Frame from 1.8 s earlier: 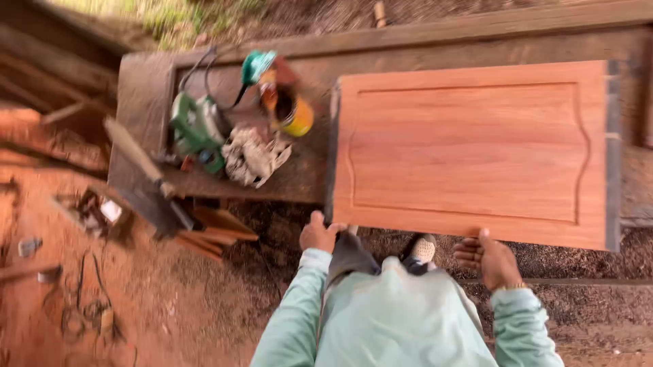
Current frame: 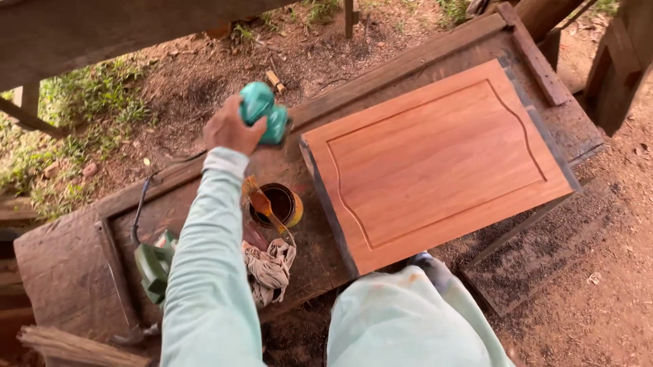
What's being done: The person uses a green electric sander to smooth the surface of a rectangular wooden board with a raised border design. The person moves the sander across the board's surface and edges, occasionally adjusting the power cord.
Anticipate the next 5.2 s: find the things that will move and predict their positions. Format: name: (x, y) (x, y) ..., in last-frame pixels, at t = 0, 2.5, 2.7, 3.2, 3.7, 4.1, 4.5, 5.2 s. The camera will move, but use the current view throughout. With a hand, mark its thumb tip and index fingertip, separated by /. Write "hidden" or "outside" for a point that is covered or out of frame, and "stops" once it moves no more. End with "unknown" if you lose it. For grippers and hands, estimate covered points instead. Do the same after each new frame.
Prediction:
green electric sander: (263, 112) (403, 212) (403, 212) (418, 235) (401, 275) (393, 276) (408, 265) (546, 202)
yellow tin can: (276, 207) (200, 214) (228, 203) (232, 211) (236, 219) stops
left hand: (264, 121)/(240, 102) (213, 208)/(181, 205) (310, 234)/(287, 207) (467, 267)/(456, 220) (456, 299)/(441, 257) (424, 298)/(414, 265) (457, 298)/(449, 263) (634, 229)/(650, 195)
right hand: (513, 333)/(494, 333) (511, 308)/(507, 306) (504, 275)/(500, 271) (480, 266)/(487, 231) (465, 301)/(462, 272) (456, 320)/(453, 273) (472, 309)/(475, 266) (645, 231)/outside

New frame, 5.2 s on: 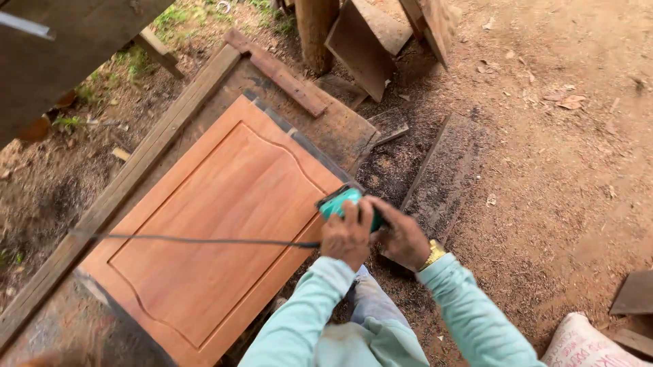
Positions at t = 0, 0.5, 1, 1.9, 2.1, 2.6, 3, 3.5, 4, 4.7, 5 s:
green electric sander: (345, 207) (332, 240) (233, 356) (273, 261) (308, 228) (332, 194) (278, 250) (186, 349) (238, 297) (349, 185) (359, 185)
left hand: (374, 233)/(361, 201) (320, 259)/(321, 246) outside (276, 313)/(270, 294) (328, 238)/(324, 226) (355, 194)/(354, 181) (290, 259)/(286, 240) outside/(182, 364) (245, 322)/(243, 301) (370, 196)/(372, 178) (379, 187)/(382, 166)
right hand: (375, 237)/(367, 199) (341, 275)/(333, 239) outside (248, 262)/(256, 253) (301, 209)/(304, 205) (326, 163)/(328, 167) (245, 236)/(253, 233) (121, 362)/(127, 356) (198, 299)/(207, 291) (358, 153)/(359, 155) (367, 142)/(368, 148)

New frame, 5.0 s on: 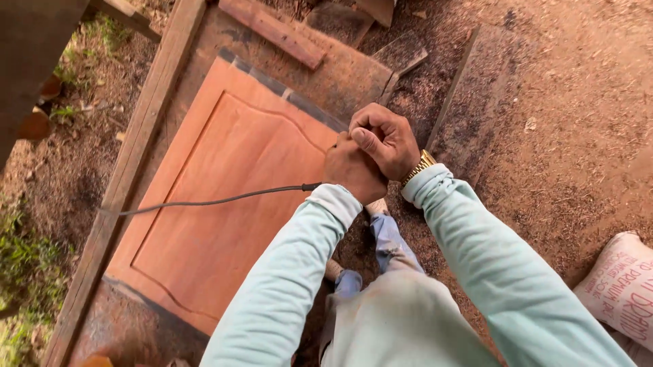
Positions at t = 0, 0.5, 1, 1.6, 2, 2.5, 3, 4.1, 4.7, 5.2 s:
green electric sander: (357, 155) (265, 256) (198, 361) (225, 312) (295, 227) (350, 151) (309, 192) (206, 331) (328, 162) (396, 39)
left hand: (377, 168)/(377, 144) (300, 260)/(296, 240) (231, 354)/(225, 336) (256, 313)/(248, 283) (320, 239)/(314, 204) (372, 167)/(372, 139) (348, 201)/(342, 183) (267, 325)/(257, 303) (367, 182)/(358, 164) (424, 68)/(407, 40)
right hand: (353, 132)/(356, 134) (252, 252)/(261, 244) outside/(176, 361) (202, 317)/(209, 306) (281, 221)/(287, 217) (347, 129)/(350, 131) (304, 178)/(310, 177) (172, 347)/(180, 335) (331, 150)/(330, 153) outside/(404, 5)

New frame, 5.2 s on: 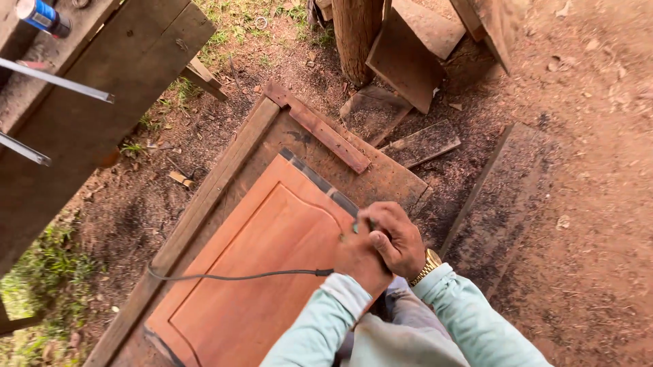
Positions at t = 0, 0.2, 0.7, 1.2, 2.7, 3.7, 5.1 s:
green electric sander: (365, 240) (331, 203) (354, 234) (351, 237) (375, 265) (358, 241) (300, 193)
left hand: (390, 251)/(379, 227) (340, 219)/(321, 186) (363, 253)/(347, 220) (356, 257)/(339, 222) (378, 297)/(391, 276) (360, 264)/(349, 224) (306, 213)/(288, 179)
right hand: (375, 235)/(370, 224) (408, 245)/(422, 226) (398, 277)/(402, 265) (396, 291)/(395, 285) (387, 306)/(385, 302) (371, 290)/(368, 282) (365, 289)/(368, 286)

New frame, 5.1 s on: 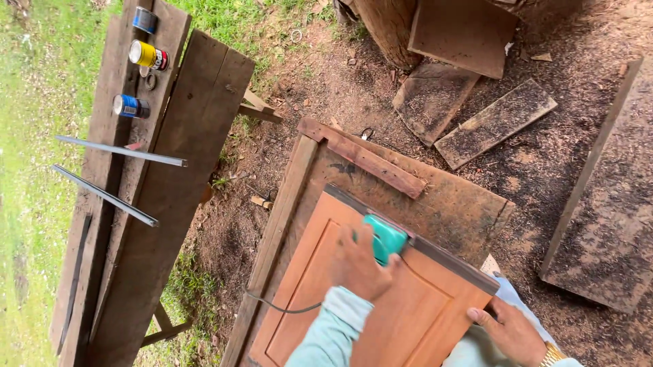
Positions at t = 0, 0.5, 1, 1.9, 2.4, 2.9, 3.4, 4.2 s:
green electric sander: (382, 240) (322, 191) (395, 225) (471, 254) (353, 205) (298, 188) (415, 230) (451, 304)
wooden board with carved border: (362, 301) (367, 301) (366, 308) (347, 310) (346, 307) (349, 302) (348, 303) (334, 297)
left hand: (393, 258)/(366, 228) (328, 195)/(306, 167) (399, 232)/(386, 193) (469, 265)/(460, 227) (357, 208)/(341, 175) (307, 187)/(283, 155) (417, 239)/(405, 200) (464, 310)/(438, 281)
right hand: (471, 311)/(472, 302) (460, 301)/(459, 289) (445, 290)/(443, 280) (440, 294)/(441, 286) (430, 294)/(432, 287) (440, 299)/(439, 291) (445, 293)/(443, 280) (456, 337)/(447, 285)

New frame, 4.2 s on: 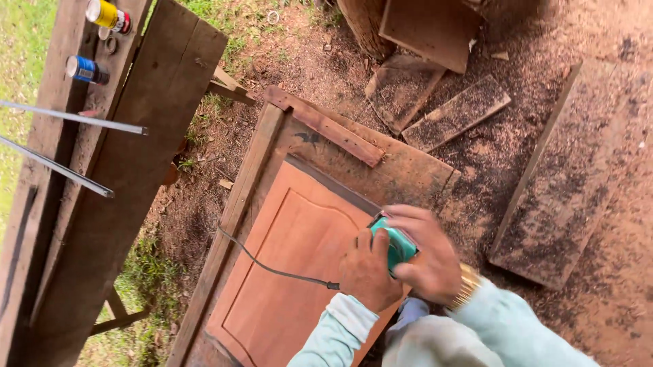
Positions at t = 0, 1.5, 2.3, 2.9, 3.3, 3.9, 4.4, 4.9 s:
green electric sander: (393, 247) (321, 216) (297, 193) (296, 188) (305, 201) (298, 189) (356, 221) (290, 165)
left hand: (405, 258)/(385, 232) (347, 219)/(342, 204) (320, 200)/(318, 193) (321, 197)/(318, 185) (328, 204)/(326, 195) (324, 201)/(324, 193) (392, 236)/(387, 220) (313, 174)/(312, 165)
right hand: (391, 266)/(389, 225) (311, 203)/(318, 201) (276, 182)/(287, 182) (278, 176)/(288, 177) (287, 181)/(296, 182) (282, 176)/(291, 178) (361, 215)/(365, 214) (273, 148)/(281, 153)

